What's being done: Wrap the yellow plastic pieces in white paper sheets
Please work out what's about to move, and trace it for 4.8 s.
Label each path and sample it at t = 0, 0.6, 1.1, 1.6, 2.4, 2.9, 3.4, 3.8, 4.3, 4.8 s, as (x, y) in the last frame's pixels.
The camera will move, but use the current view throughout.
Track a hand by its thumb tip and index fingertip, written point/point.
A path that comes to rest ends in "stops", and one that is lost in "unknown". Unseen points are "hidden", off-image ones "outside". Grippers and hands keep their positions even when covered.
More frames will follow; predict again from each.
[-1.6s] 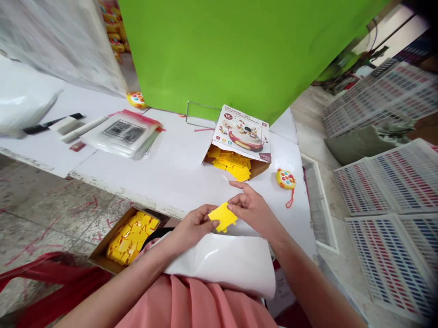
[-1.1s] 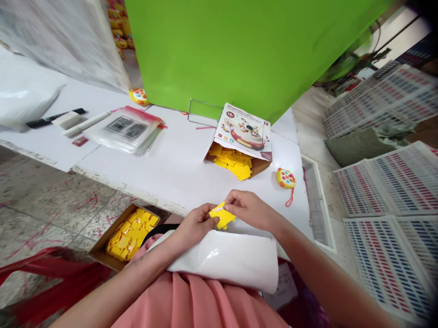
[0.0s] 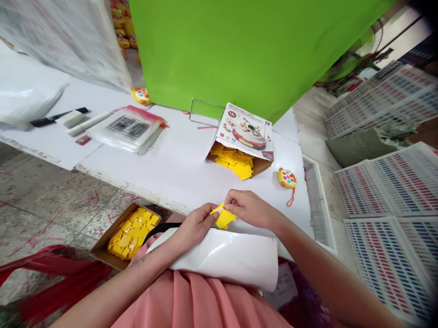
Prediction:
white glossy paper sheet: (226, 257) (226, 257) (226, 257) (228, 264) (223, 230) (223, 230) (222, 232) stops
yellow plastic piece: (224, 216) (222, 215) (222, 214) (195, 201) hidden hidden hidden hidden hidden hidden
left hand: (220, 214)/(224, 214) (219, 212)/(224, 212) (219, 213)/(224, 210) (221, 223)/(219, 233) (216, 212)/(216, 213) (214, 209)/(214, 214) (216, 212)/(216, 217) stops
right hand: (228, 206)/(228, 208) (227, 205)/(228, 207) (222, 206)/(222, 203) (211, 198)/(202, 182) (246, 212)/(240, 212) (230, 213)/(229, 209) (229, 213)/(229, 212) (229, 214)/(228, 211) (229, 217)/(229, 217) (230, 220)/(228, 209)

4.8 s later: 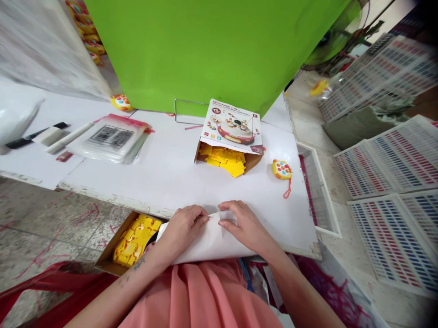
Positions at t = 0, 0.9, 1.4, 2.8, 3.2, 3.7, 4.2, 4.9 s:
white glossy paper sheet: (212, 240) (214, 245) (210, 242) (212, 237) (212, 237) (215, 244) (217, 251) (218, 253)
yellow plastic piece: hidden hidden hidden hidden hidden (216, 191) (214, 198) (216, 211)
left hand: (207, 217)/(207, 223) (206, 222)/(208, 229) (206, 220)/(206, 225) (201, 219)/(202, 222) (203, 219)/(203, 222) (206, 224)/(206, 226) (211, 232)/(212, 232) (207, 222)/(205, 201)
right hand: (223, 222)/(220, 210) (222, 226)/(219, 222) (220, 220)/(216, 219) (220, 170)/(223, 151) (219, 177)/(217, 157) (222, 186)/(223, 164) (227, 207)/(221, 186) (229, 205)/(219, 181)

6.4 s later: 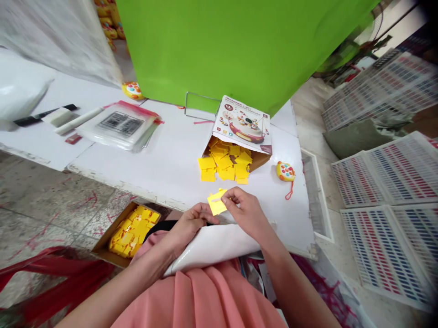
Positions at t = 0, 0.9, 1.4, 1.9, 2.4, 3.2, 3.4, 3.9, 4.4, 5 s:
white glossy paper sheet: (219, 244) (219, 243) (219, 243) (219, 243) (220, 244) (223, 244) (228, 249) (220, 239) (216, 236) (214, 234)
yellow plastic piece: (218, 201) (215, 203) (215, 203) (213, 203) (214, 203) (221, 198) (211, 188) hidden hidden hidden
left hand: (211, 225)/(213, 215) (213, 211)/(221, 210) (215, 213)/(221, 210) (218, 215)/(218, 210) (217, 214)/(216, 212) (216, 213)/(220, 211) (222, 222)/(223, 220) (216, 221)/(218, 220) (208, 218)/(209, 219) (207, 214)/(207, 220)
right hand: (226, 199)/(224, 200) (230, 207)/(226, 209) (229, 209)/(226, 211) (227, 209)/(225, 211) (227, 211)/(226, 210) (231, 201)/(227, 191) (218, 196)/(217, 183) (225, 213)/(217, 203) (227, 217)/(221, 211) (223, 216)/(217, 213)

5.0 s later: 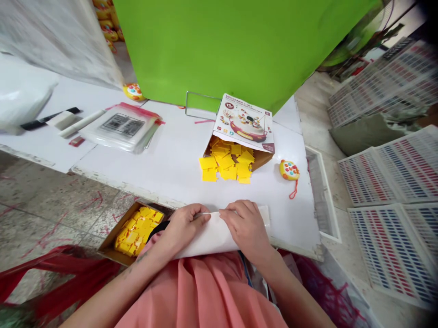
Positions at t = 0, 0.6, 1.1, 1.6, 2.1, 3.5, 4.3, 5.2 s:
yellow plastic piece: (209, 176) (209, 176) (209, 176) (209, 176) (209, 176) (209, 176) (207, 178) (214, 186)
left hand: (208, 215)/(209, 221) (208, 213)/(209, 219) (209, 214)/(210, 218) (216, 218)/(221, 216) (213, 218)/(215, 223) (212, 217)/(214, 216) (206, 213)/(209, 220) (209, 214)/(215, 216)
right hand: (225, 216)/(219, 214) (228, 213)/(224, 210) (226, 215)/(221, 208) (228, 218)/(222, 211) (226, 221)/(221, 212) (221, 219)/(219, 221) (209, 190)/(206, 171) (217, 194)/(213, 175)

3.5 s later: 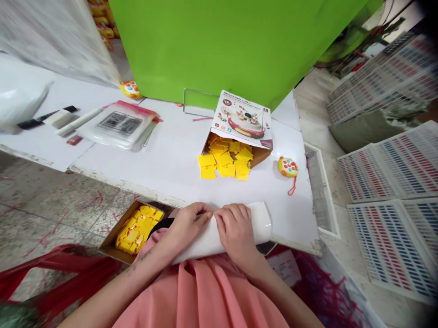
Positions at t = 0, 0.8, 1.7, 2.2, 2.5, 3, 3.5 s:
yellow plastic piece: (208, 172) (204, 174) (212, 183) (213, 198) (212, 202) (212, 206) (212, 207)
left hand: (211, 214)/(212, 213) (204, 209)/(207, 217) (208, 211)/(213, 213) (214, 209)/(213, 194) (213, 207)/(215, 199) (214, 209)/(216, 203) (211, 205)/(216, 203)
right hand: (220, 216)/(217, 218) (208, 188)/(204, 168) (215, 192)/(211, 173) (226, 191)/(229, 169) (223, 193)/(222, 187) (218, 195)/(217, 197) (217, 195)/(216, 196)

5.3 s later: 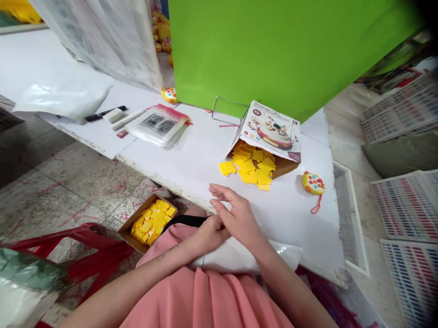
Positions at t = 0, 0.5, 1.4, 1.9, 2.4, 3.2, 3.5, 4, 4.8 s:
yellow plastic piece: (227, 168) (227, 168) (227, 168) (227, 168) (227, 168) (227, 167) (228, 166) (236, 201) (235, 208)
right hand: (215, 203)/(211, 187) (253, 216)/(244, 209) (242, 216)/(238, 213) (243, 217)/(238, 212) (243, 217)/(239, 213) (234, 178)/(226, 167) (230, 174)/(218, 163) (245, 223)/(233, 213) (244, 200)/(243, 202)

